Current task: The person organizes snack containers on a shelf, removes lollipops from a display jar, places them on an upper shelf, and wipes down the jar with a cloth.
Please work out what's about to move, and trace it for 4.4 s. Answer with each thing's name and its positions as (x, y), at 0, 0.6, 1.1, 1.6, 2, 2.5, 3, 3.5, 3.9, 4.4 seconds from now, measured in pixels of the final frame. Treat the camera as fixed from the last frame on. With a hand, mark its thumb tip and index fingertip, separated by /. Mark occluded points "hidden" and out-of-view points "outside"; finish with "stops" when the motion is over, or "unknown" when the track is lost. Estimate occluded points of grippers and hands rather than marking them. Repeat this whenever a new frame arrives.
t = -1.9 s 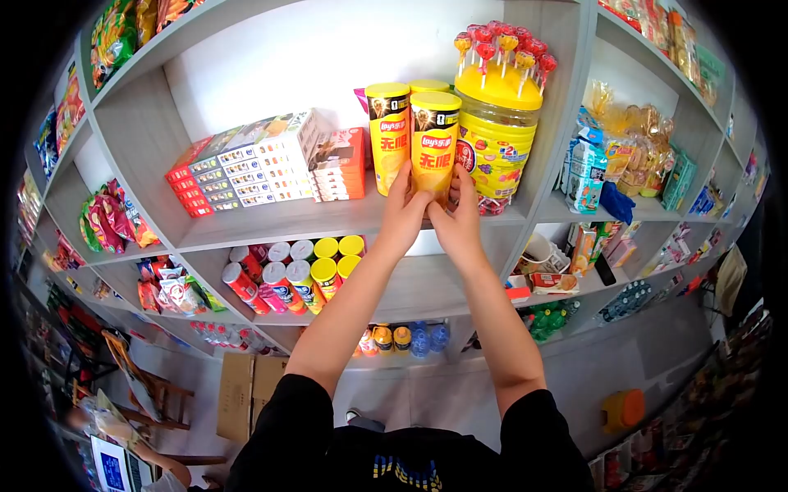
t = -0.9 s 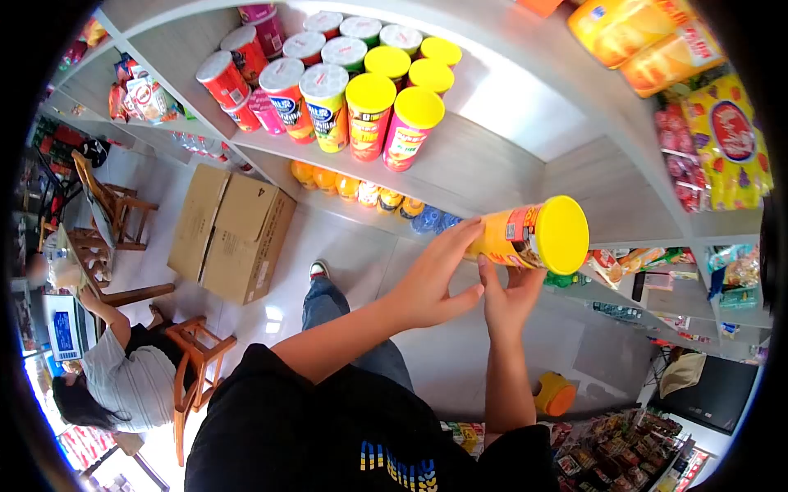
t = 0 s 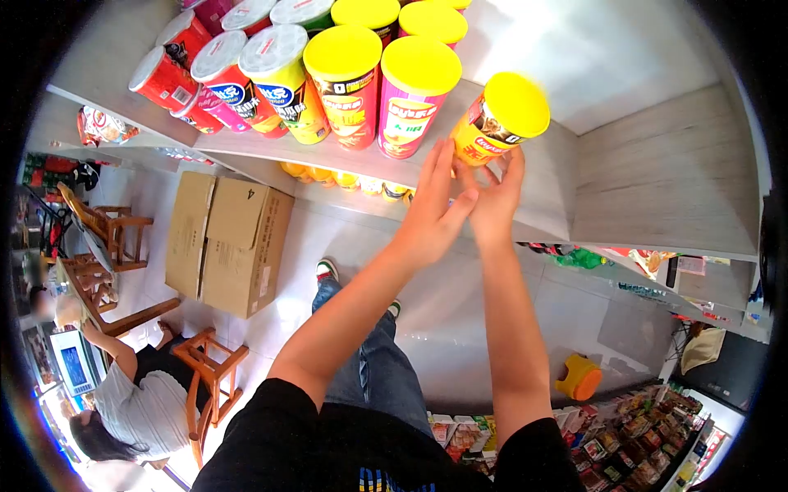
yellow Lay's chip can with black band: (496, 121) (501, 58) (493, 35) (487, 37) (496, 61) stops
left hand: (473, 192)/(449, 143) (484, 122)/(460, 99) (477, 107)/(456, 84) (477, 111)/(453, 92) (486, 234)/(470, 187) (362, 306)/(373, 290) unknown
right hand: (458, 160)/(502, 137) (469, 105)/(485, 88) (478, 85)/(479, 72) (464, 102)/(484, 93) (465, 196)/(480, 177) (545, 322)/(538, 314) unknown

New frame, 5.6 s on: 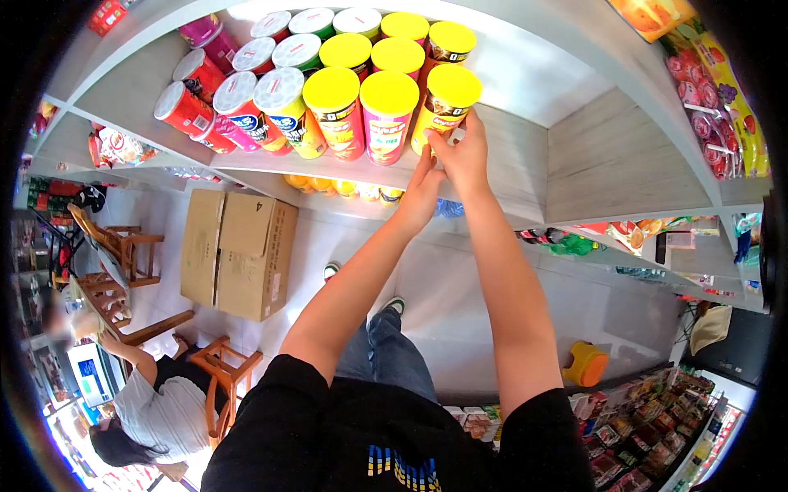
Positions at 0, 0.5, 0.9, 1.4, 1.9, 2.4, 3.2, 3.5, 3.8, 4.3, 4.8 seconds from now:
yellow Lay's chip can with black band: (442, 108) (441, 94) stops
orange-yellow Lay's chip can: (653, 15) (653, 15) (653, 15) (653, 15) (653, 15) hidden hidden (700, 96) (511, 234) (455, 173) (443, 136)
left hand: (443, 172)/(427, 145) (439, 156)/(429, 130) (446, 190)/(444, 162) (377, 344)/(382, 332) (606, 167)/(647, 124) outside unknown
right hand: (430, 132)/(455, 107) (428, 118)/(450, 94) (428, 146)/(454, 131) (462, 322)/(467, 313) (685, 197)/(728, 163) unknown

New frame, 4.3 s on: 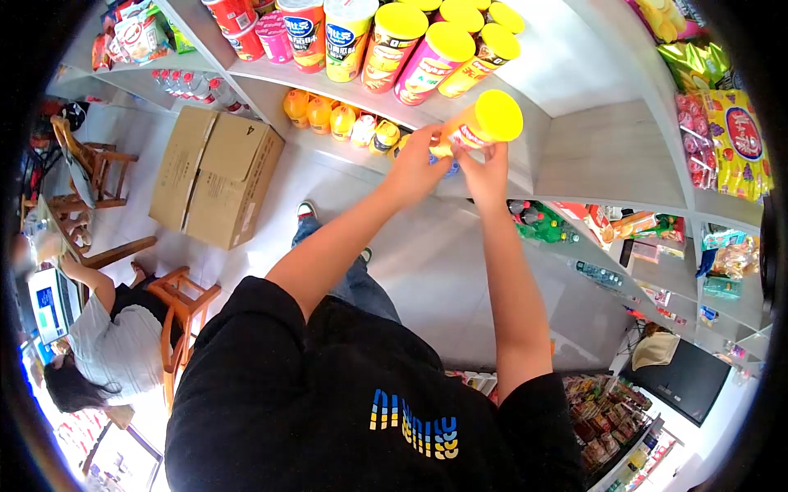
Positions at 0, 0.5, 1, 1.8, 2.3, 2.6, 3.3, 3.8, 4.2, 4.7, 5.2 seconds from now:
orange-yellow Lay's chip can: (478, 127) (471, 94) (469, 83) (452, 86) stops
large yellow lollipop display jar: (726, 139) (726, 139) (726, 139) (726, 139) (729, 120) (732, 122) (745, 233) (632, 297) (545, 226) (550, 172) (541, 144)
left hand: (450, 159)/(441, 127) (457, 142)/(442, 107) unknown
right hand: (452, 144)/(480, 123) (451, 111)/(477, 94) (448, 101)/(474, 85) (663, 226)/(685, 220) (756, 187)/(759, 194) (750, 184)/(761, 204) (738, 339)/(753, 305) (584, 365)/(642, 340) (513, 269)/(565, 255) (521, 207)/(573, 193) (516, 177)/(562, 162)

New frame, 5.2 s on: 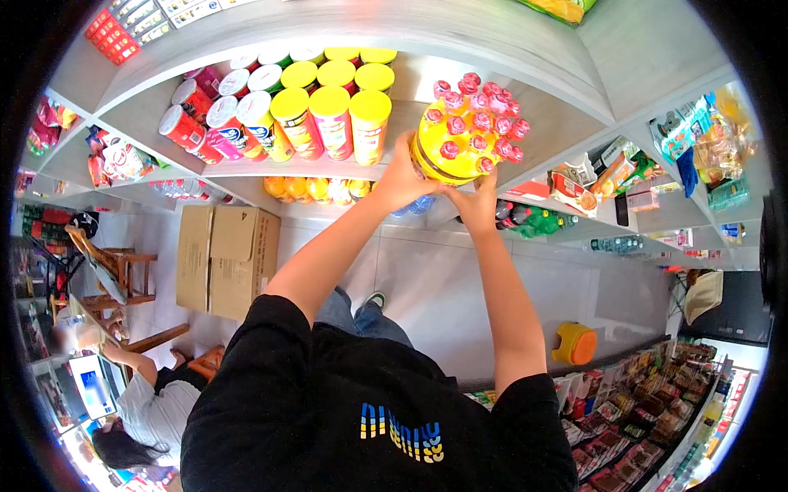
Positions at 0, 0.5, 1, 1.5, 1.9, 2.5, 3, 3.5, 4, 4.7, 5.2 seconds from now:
yellow and red lollipop pair: hidden hidden hidden hidden hidden (421, 97) (434, 129) (452, 130) outside (456, 0) (453, 5)
pair of yellow lollipops: hidden hidden hidden hidden hidden (520, 156) (509, 138) (595, 100) (488, 1) (495, 21) (501, 25)
left hand: (448, 186)/(419, 131) (448, 166)/(422, 118) (449, 166)/(426, 113) (444, 167)/(425, 119) (434, 140)/(420, 97) (442, 88)/(440, 81) (448, 145)/(439, 121) (466, 128)/(459, 111) outside (456, 0)/outside (457, 6)/outside
right hand: (439, 185)/(483, 152) (443, 170)/(483, 139) (442, 170)/(487, 141) (441, 169)/(486, 142) (475, 157)/(507, 143) (498, 147)/(514, 140) (487, 122)/(506, 110) (579, 88)/(590, 77) outside/(495, 10) (511, 25)/(527, 25) (561, 37)/(561, 29)

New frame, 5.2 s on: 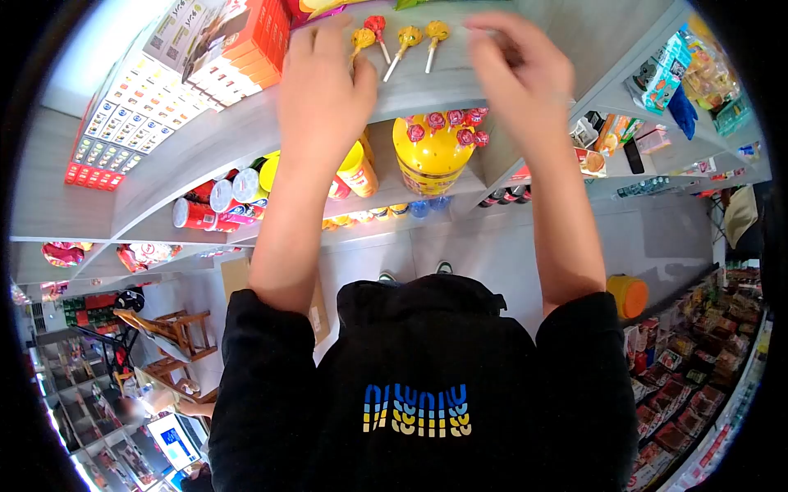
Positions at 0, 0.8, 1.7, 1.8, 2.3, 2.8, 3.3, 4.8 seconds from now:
red lollipops: hidden (415, 133) (429, 127) (430, 125) (423, 150) (354, 29) (366, 25) (371, 30)
pair of red lollipops: hidden (466, 137) (481, 130) (487, 135) (554, 64) (477, 21) (465, 26) (464, 21)
left hand: (358, 57)/(348, 26) (424, 145)/(413, 118) (437, 136)/(431, 110) (439, 135)/(432, 111) (428, 159)/(425, 120) (368, 12)/(346, 28) (372, 15)/(354, 15) (461, 127)/(455, 108)
right hand: (473, 43)/(472, 29) (457, 151)/(472, 130) (471, 140)/(483, 121) (475, 144)/(488, 123) (554, 54)/(558, 40) (459, 16)/(470, 20) (455, 24)/(463, 15) (476, 116)/(480, 92)

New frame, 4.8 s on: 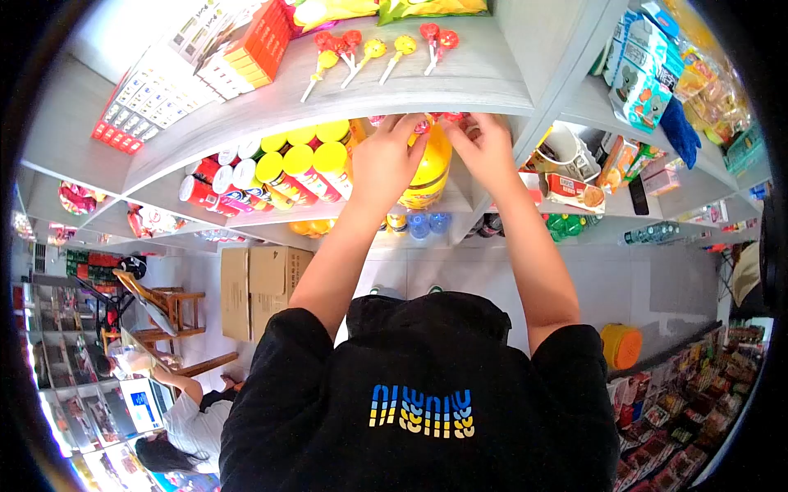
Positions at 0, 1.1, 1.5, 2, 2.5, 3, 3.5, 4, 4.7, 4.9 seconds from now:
red lollipops: (420, 125) (315, 32) (320, 39) (310, 48) (307, 54) (307, 54) (307, 54) hidden hidden hidden
pair of red lollipops: (458, 121) (453, 38) (438, 29) (457, 37) (462, 41) (454, 37) (462, 35) stops
left hand: (425, 137)/(421, 117) (317, 36)/(303, 30) (328, 42)/(310, 36) (311, 57)/(293, 50) (332, 157)/(332, 148) (380, 179)/(379, 170) (365, 170)/(361, 158) (392, 144)/(369, 124) (414, 193)/(384, 169) (385, 165)/(370, 144)
right hand: (444, 127)/(451, 105) (435, 51)/(447, 33) (428, 34)/(448, 30) (445, 46)/(464, 39) (485, 144)/(487, 138) (473, 49)/(469, 36) (476, 67)/(476, 58) (435, 146)/(457, 110) (441, 136)/(444, 125) (442, 155)/(452, 141)

